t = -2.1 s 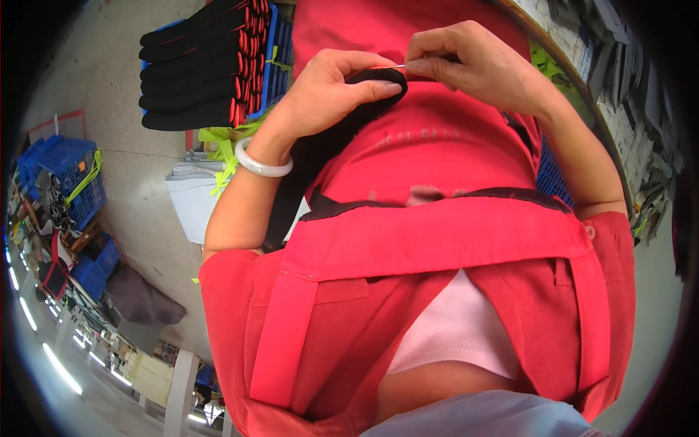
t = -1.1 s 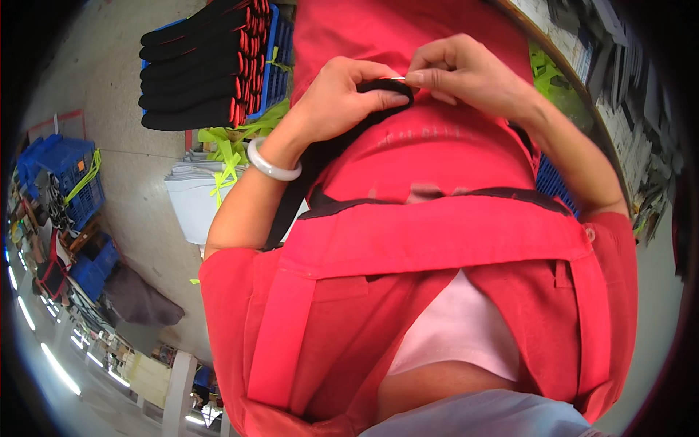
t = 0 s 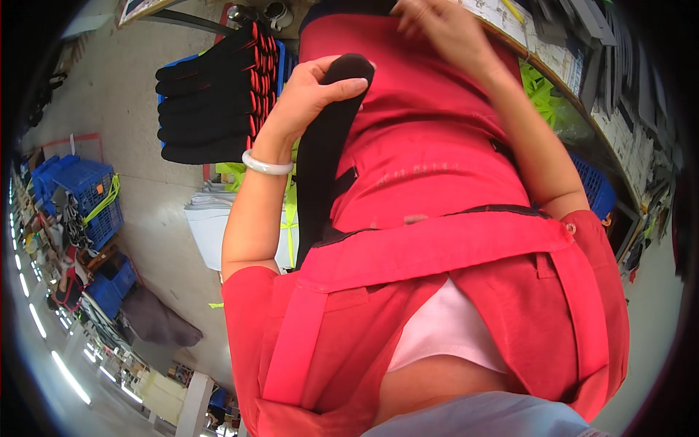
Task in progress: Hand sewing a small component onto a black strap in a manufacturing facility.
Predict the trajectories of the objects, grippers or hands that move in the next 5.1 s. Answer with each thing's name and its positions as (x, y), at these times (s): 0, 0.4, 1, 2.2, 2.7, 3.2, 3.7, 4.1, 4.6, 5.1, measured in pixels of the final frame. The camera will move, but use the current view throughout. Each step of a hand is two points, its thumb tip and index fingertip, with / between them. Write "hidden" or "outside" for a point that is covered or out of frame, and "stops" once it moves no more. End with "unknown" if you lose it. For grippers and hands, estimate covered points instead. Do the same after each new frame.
black padded strap with red backing: (319, 153) (323, 148) (319, 164) (303, 91) (255, 44) (256, 40) (252, 58) (249, 51) (257, 61) (287, 60)
left hand: (364, 82)/(367, 72) (354, 82)/(362, 71) (357, 96)/(365, 83) (315, 84)/(317, 78) (304, 58)/(300, 50) (339, 77)/(340, 71) (324, 53)/(324, 48) (297, 33)/(301, 28) (267, 48)/(278, 39) (181, 86)/(193, 76)
right hand: (413, 3)/(407, 8) outside (384, 90)/(387, 86) outside (327, 98)/(335, 102) (339, 75)/(343, 83) (345, 56)/(355, 71) (357, 56)/(352, 57) (381, 51)/(373, 55) (387, 51)/(369, 42)

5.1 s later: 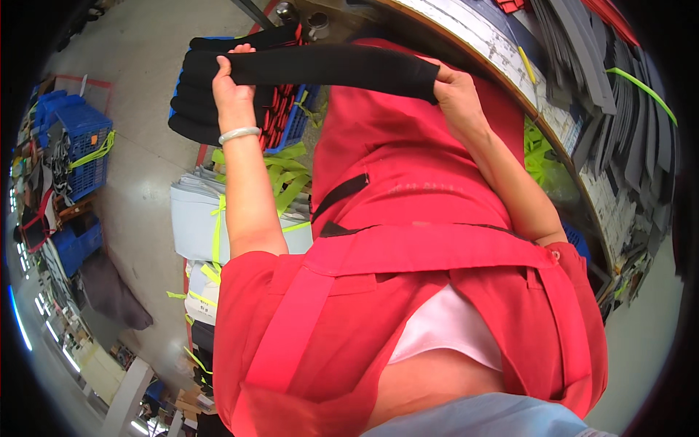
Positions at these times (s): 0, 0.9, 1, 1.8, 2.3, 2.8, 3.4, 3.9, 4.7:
black padded strap with red backing: (325, 63) (306, 78) (296, 70) (291, 55) (270, 47) (278, 62) (380, 29) (303, 62) (278, 59)
left hand: (216, 56)/(230, 51) (333, 76)/(341, 73) (306, 47)/(315, 47) (338, 78)/(335, 74) (344, 85)/(336, 79) (323, 62)/(321, 61) (280, 98)/(289, 86) (329, 65)/(326, 54) (312, 59)/(302, 53)
right hand: (418, 81)/(405, 69) outside (368, 62)/(356, 57) (343, 124)/(340, 126) (340, 122)/(351, 133) (363, 115)/(373, 126) outside (349, 133)/(357, 125) (344, 105)/(350, 106)

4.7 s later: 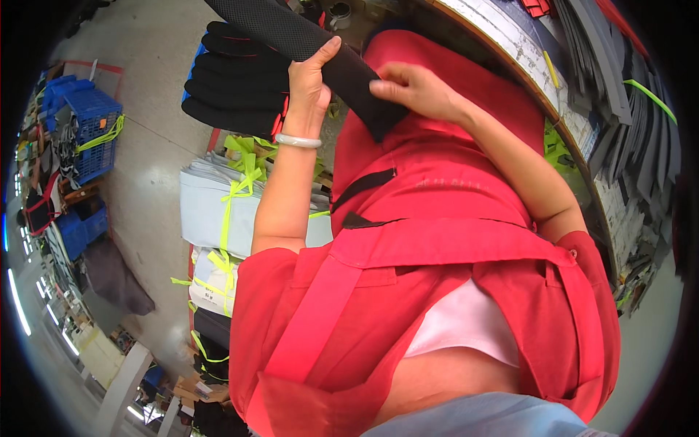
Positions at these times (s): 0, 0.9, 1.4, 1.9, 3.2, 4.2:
black padded strap with red backing: (306, 44) (245, 75) (245, 87) (241, 93) hidden hidden
left hand: (341, 46)/(331, 39) (308, 81)/(312, 82) (296, 87)/(300, 87) (288, 97)/(293, 98) (331, 92)/(337, 89) outside
right hand: (372, 94)/(377, 96) (365, 72)/(363, 74) (372, 77)/(366, 78) (372, 77)/(366, 78) outside (496, 23)/(492, 7)

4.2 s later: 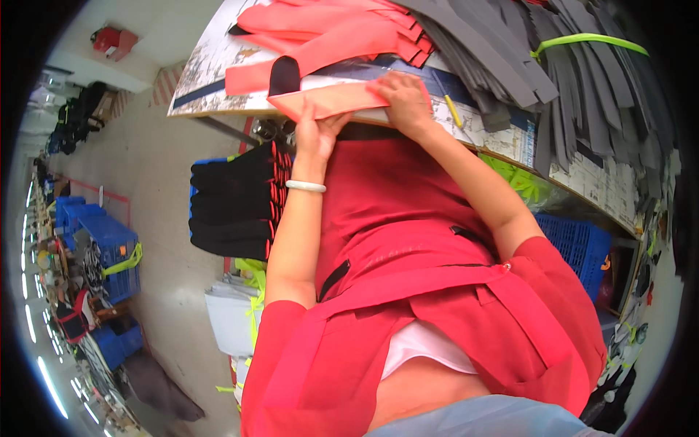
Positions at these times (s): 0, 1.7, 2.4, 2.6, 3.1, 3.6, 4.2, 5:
red and black fabric strap sleeve: (333, 99) (356, 161) (350, 186) (349, 190) (397, 169) (398, 175) (400, 181) (407, 173)
gray foam strip: hidden (416, 140) (381, 188) (385, 192) (393, 196) (401, 201) (405, 206) (431, 192)
left hand: (297, 101)/(323, 95) (294, 121)/(296, 111) (285, 152)/(308, 138) (291, 153)/(313, 138) (317, 163)/(328, 159) (337, 183)/(348, 176) (342, 190)/(354, 184) (352, 175)/(352, 170)
right hand: (381, 101)/(371, 89) (330, 116)/(339, 99) (315, 152)/(327, 145) (318, 156)/(332, 146) (330, 181)/(342, 175) (340, 192)/(348, 174) (347, 198)/(348, 184) (356, 179)/(360, 163)

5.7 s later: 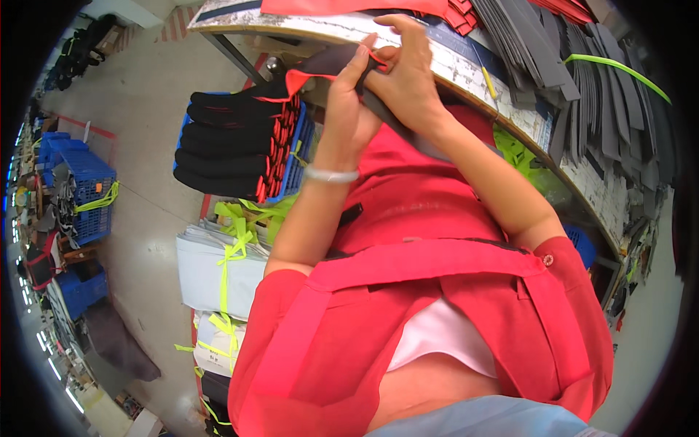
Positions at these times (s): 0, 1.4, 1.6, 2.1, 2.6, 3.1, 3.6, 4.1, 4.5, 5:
red and black fabric strap sleeve: (325, 66) (333, 72) (336, 71) (324, 77) (328, 76) (333, 85) (328, 77) (323, 81) (339, 83) (328, 82)
gray foam strip: (410, 133) (377, 129) (370, 114) (371, 132) (360, 113) (372, 133) (413, 151) (380, 132) (379, 130) (402, 145)
left hand: (351, 50)/(369, 36) (349, 73)/(355, 71) (360, 71)/(374, 73) (356, 80)/(362, 80) (358, 78)/(363, 75) (342, 75)/(357, 77) (354, 76)/(364, 75) (352, 79)/(358, 75) (343, 71)/(354, 72) (348, 71)/(362, 72)
right hand: (367, 70)/(377, 30) (381, 133)/(364, 110) (378, 117)/(362, 101) (378, 129)/(362, 110) (373, 120)/(367, 110) (379, 129)/(361, 114) (373, 118)/(358, 105) (377, 131)/(359, 110) (381, 126)/(362, 109) (373, 119)/(352, 100)

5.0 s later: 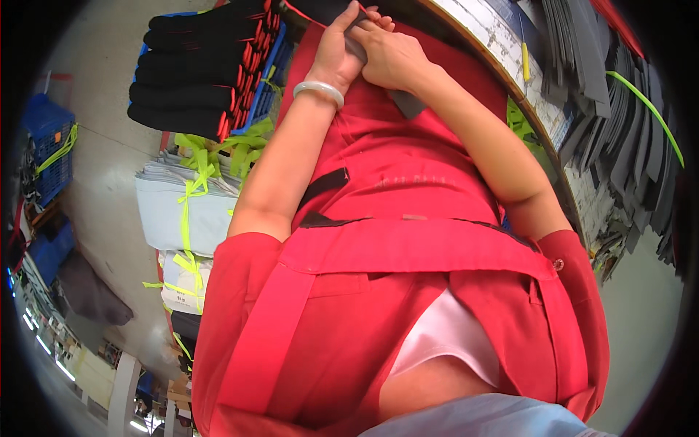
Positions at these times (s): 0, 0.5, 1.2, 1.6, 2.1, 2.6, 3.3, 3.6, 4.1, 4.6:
red and black fabric strap sleeve: (322, 10) (317, 9) (325, 6) (325, 4) (311, 4) outside (330, 48) (363, 41) (373, 34) (257, 16)
gray foam strip: (402, 101) (398, 105) (387, 96) (357, 55) (358, 63) (349, 67) hidden hidden hidden hidden
left hand: (353, 0)/(372, 5) (345, 0)/(360, 2) (353, 2)/(363, 1) (354, 6)/(373, 10) (343, 7)/(353, 5) (338, 17)/(353, 15) (353, 128)/(372, 117) (381, 89)/(403, 107) (353, 82)/(368, 92) (318, 46)/(323, 48)
right hand: (373, 62)/(349, 35) (375, 73)/(365, 56) (372, 73)/(368, 58) (373, 69)/(362, 46) (377, 78)/(363, 57) (376, 68)/(356, 54) (330, 33)/(315, 33) outside outside (348, 89)/(352, 70)

